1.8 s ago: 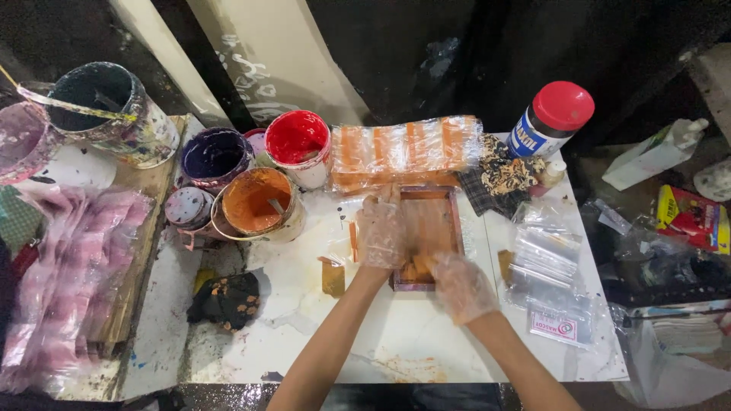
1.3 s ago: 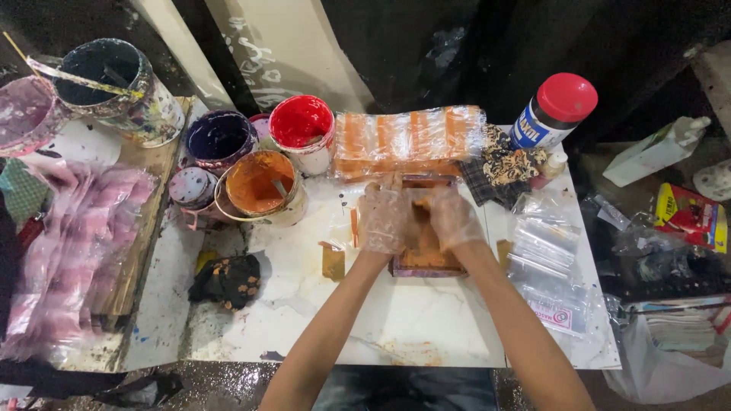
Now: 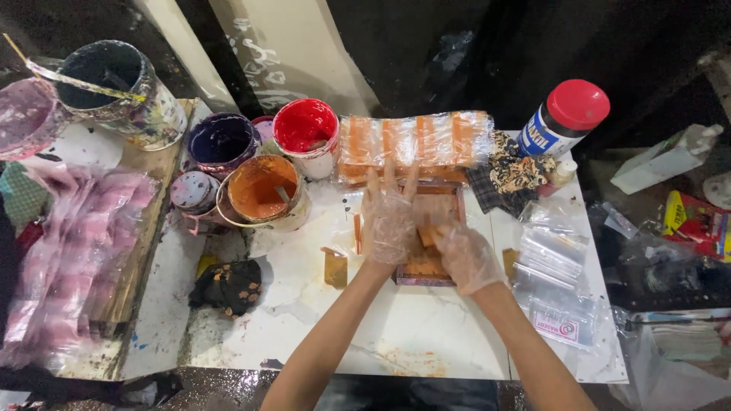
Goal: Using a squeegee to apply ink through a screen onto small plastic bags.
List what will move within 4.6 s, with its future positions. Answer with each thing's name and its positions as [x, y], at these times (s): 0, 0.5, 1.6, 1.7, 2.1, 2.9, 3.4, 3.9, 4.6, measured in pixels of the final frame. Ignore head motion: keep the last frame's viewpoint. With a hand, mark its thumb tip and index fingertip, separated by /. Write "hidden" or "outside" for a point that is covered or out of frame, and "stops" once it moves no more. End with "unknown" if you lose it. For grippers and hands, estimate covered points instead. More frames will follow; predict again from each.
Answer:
small orange squeegee: [429, 234] [437, 201] [438, 189] [438, 189] [452, 181] [503, 187] [503, 187] [460, 187] [458, 189]
wooden printing screen frame: [431, 233] [434, 235] [426, 232] [428, 232] [440, 225] [501, 237] [503, 238] [448, 233] [449, 233]
clear plastic bag strip with orange stripes: [355, 231] [355, 231] [378, 228] [380, 229] [387, 226] [394, 231] [382, 229] stops
left hand: [416, 214]/[415, 162] [413, 202]/[398, 165] [383, 208]/[379, 194] [385, 218]/[383, 191] [379, 222]/[379, 198] [347, 220]/[346, 220] [334, 213]/[337, 209] [335, 213]/[336, 203] [332, 212]/[332, 200]
right hand: [446, 244]/[440, 242] [441, 204]/[442, 201] [451, 207]/[457, 222] [453, 206]/[458, 223] [465, 201]/[466, 208] [518, 206]/[521, 203] [520, 216]/[520, 206] [477, 202]/[478, 205] [473, 205]/[477, 208]

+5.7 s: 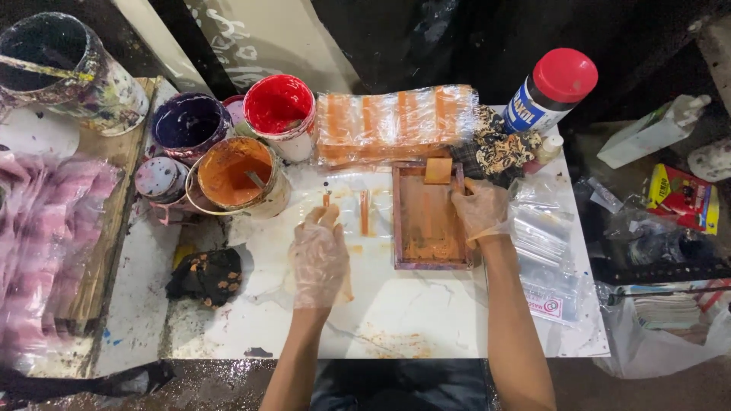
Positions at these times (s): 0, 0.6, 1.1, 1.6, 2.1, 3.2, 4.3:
small orange squeegee: [439, 170] [438, 171] [439, 168] [430, 216] [420, 247] [433, 204] [430, 182]
left hand: [337, 227]/[334, 211] [410, 184]/[401, 160] [407, 182]/[396, 164] [396, 191]/[399, 168] [394, 197]/[400, 169] [398, 198]/[402, 166] [406, 205]/[408, 170]
right hand: [458, 186]/[458, 199] [452, 168]/[449, 158] [447, 173]/[448, 170] [447, 228]/[447, 230] [432, 248]/[434, 248] [430, 209]/[439, 206] [431, 198]/[437, 197]

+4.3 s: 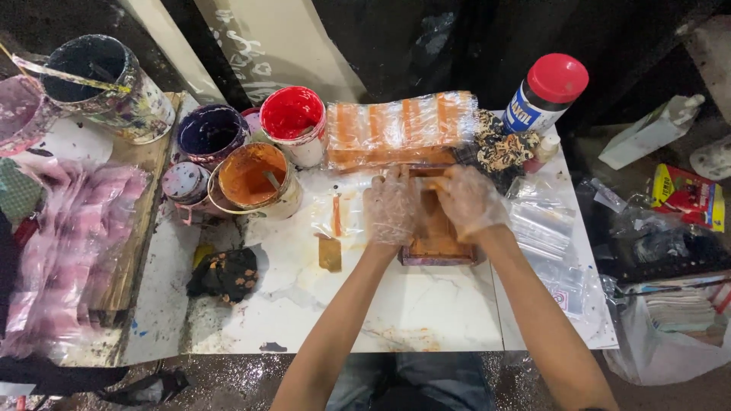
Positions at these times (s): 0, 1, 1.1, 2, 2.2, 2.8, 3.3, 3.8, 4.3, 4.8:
small orange squeegee: [434, 182] [438, 222] [433, 207] [426, 237] [432, 199] [434, 236] [427, 180] [432, 240] [432, 182] [436, 234]
right hand: [435, 197]/[441, 196] [439, 229]/[444, 224] [437, 213]/[439, 212] [437, 212]/[439, 205] [443, 201]/[445, 195] [440, 250]/[434, 242] [435, 182]/[433, 194] [450, 256]/[448, 249] [437, 209]/[440, 213] [462, 254]/[457, 249]

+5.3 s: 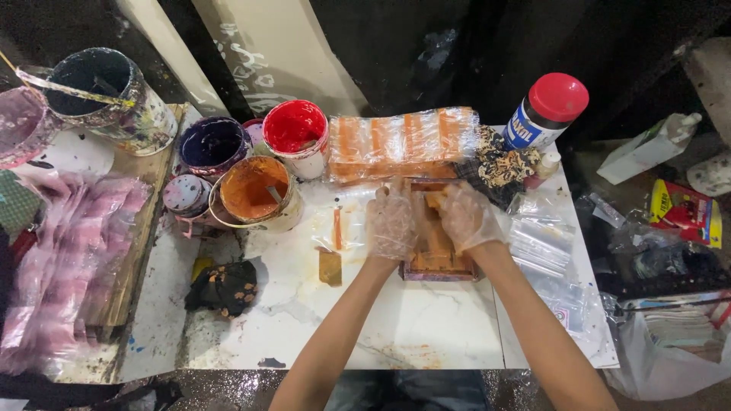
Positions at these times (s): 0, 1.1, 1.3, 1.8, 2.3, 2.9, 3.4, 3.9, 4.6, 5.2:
small orange squeegee: [434, 199] [430, 219] [433, 247] [430, 196] [434, 251] [432, 219] [438, 220] [436, 241] [433, 205] [439, 210]
left hand: [408, 211]/[408, 182] [416, 206]/[415, 170] [413, 208]/[410, 173] [408, 210]/[416, 171] [419, 218]/[414, 172] [413, 208]/[419, 170] [412, 206]/[416, 169] [409, 206]/[413, 170] [408, 208]/[414, 171] [410, 210]/[421, 164]
right hand: [439, 209]/[441, 210] [436, 233]/[440, 230] [438, 262]/[440, 258] [432, 209]/[433, 201] [436, 263]/[434, 255] [442, 228]/[440, 227] [433, 228]/[439, 219] [438, 258]/[437, 263] [441, 216]/[435, 212] [435, 222]/[441, 217]

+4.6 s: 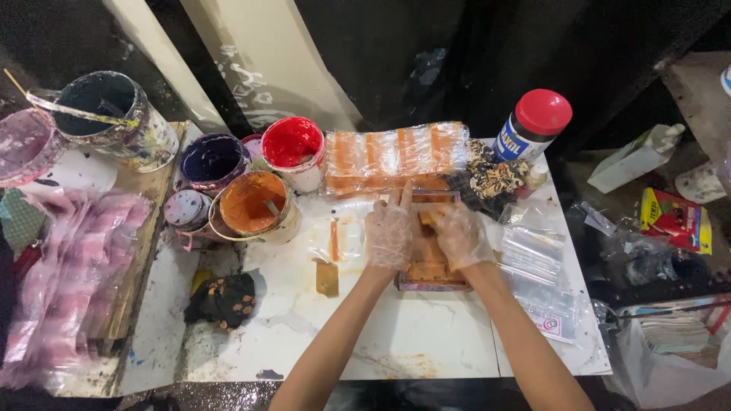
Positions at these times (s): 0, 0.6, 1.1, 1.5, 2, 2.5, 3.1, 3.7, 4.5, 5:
small orange squeegee: [428, 216] [433, 220] [429, 250] [431, 244] [429, 237] [436, 238] [434, 198] [434, 198] [450, 190] [441, 179]
wooden printing screen frame: [432, 241] [431, 239] [432, 239] [430, 240] [431, 240] [430, 241] [432, 242] [428, 239] [446, 235] [449, 233]
clear plastic bag strip with orange stripes: [349, 239] [349, 239] [349, 239] [349, 239] [349, 239] [349, 239] [349, 239] [382, 232] stops
left hand: [403, 219]/[409, 183] [405, 221]/[415, 176] [401, 221]/[411, 179] [405, 236]/[409, 180] [408, 217]/[411, 179] [410, 214]/[408, 180] [407, 216]/[407, 185] [370, 226]/[377, 208] [349, 254]/[362, 218] [344, 236]/[353, 209]
right hand: [436, 226]/[431, 222] [430, 232]/[436, 227] [433, 260]/[433, 266] [425, 251]/[439, 243] [438, 253]/[434, 250] [436, 236]/[443, 237] [451, 212]/[461, 204] [453, 228]/[460, 230] [468, 223]/[472, 219] [468, 211]/[470, 201]

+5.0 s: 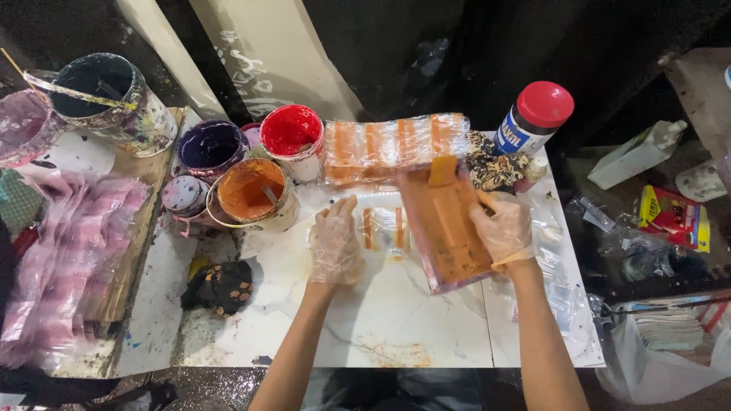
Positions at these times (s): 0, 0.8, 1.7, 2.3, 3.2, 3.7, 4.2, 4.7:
small orange squeegee: [442, 171] [366, 287] stops
wooden printing screen frame: [449, 226] [410, 305] stops
clear plastic bag strip with orange stripes: [379, 227] [392, 225] [401, 201] [404, 134] [406, 138] [406, 135] [411, 139] [400, 135]
left hand: [343, 227]/[353, 200] [340, 215]/[340, 218] [349, 199]/[355, 187] [339, 114]/[348, 118] [343, 120]/[346, 125] [341, 111]/[343, 118] [387, 121]/[389, 125] [471, 181]/[463, 155]
right hand: [469, 204]/[471, 195] [417, 259]/[419, 259] [471, 190]/[470, 186] [471, 119]/[473, 115] [465, 124]/[467, 115] [464, 119]/[471, 112] [468, 120]/[471, 116] [503, 133]/[494, 107]

